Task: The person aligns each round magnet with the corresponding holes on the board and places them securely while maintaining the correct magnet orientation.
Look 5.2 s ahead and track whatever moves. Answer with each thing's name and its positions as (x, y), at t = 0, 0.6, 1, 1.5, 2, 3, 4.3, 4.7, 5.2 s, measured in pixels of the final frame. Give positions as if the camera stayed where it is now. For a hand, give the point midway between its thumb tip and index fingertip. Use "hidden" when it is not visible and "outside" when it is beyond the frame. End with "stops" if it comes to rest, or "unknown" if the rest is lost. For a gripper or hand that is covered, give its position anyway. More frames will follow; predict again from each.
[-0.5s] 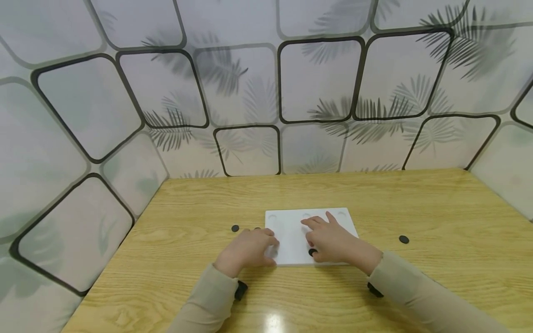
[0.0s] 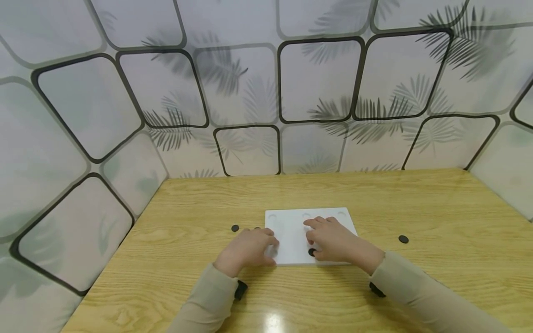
right hand: (314, 250) (320, 247) (324, 244) (328, 243) (332, 242) (341, 241) (357, 239) (360, 239) (366, 238)

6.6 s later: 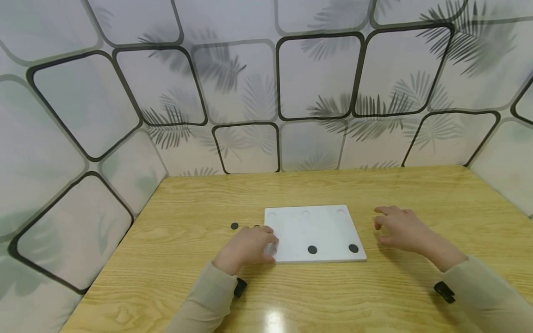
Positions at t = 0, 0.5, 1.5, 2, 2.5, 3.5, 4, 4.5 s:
right hand: (378, 235) (383, 235) (389, 237) (393, 237) (397, 238) (400, 238) stops

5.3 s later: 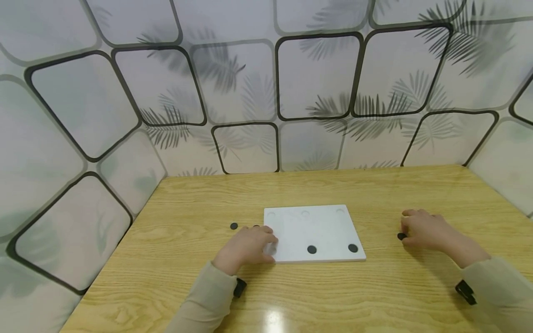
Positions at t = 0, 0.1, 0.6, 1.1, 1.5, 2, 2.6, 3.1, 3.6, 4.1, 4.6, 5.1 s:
round black magnet: (401, 236) (401, 236) (401, 236) (401, 236) (399, 236) (386, 232) (374, 226) (367, 223) (362, 221) (359, 218) (356, 216) (349, 213)
right hand: (401, 241) (401, 240) (402, 238) (403, 238) (401, 237) (391, 233) (377, 228) (369, 226) (365, 224) (362, 221) (359, 218) (352, 215)

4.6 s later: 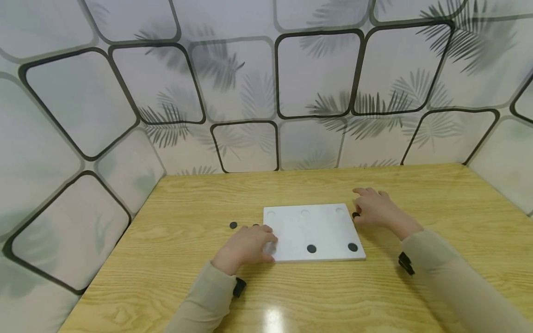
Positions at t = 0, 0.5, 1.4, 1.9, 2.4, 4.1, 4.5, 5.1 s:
round black magnet: (356, 216) (349, 212) (341, 210) stops
right hand: (359, 217) (352, 214) (344, 212) (342, 212) (342, 213) (344, 223) stops

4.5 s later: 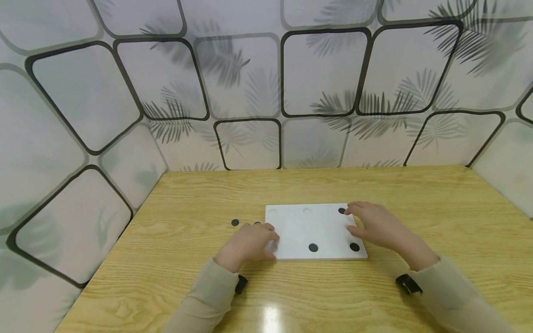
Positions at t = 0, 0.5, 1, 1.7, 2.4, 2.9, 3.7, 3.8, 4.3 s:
right hand: (345, 222) (345, 223) (349, 232) (342, 237) (344, 251) stops

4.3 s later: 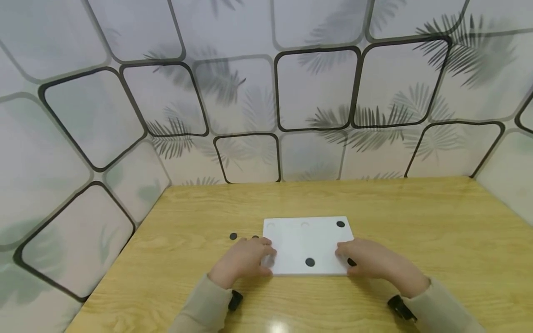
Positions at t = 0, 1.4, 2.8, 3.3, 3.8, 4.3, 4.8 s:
left hand: (273, 265) (252, 241) (246, 253) stops

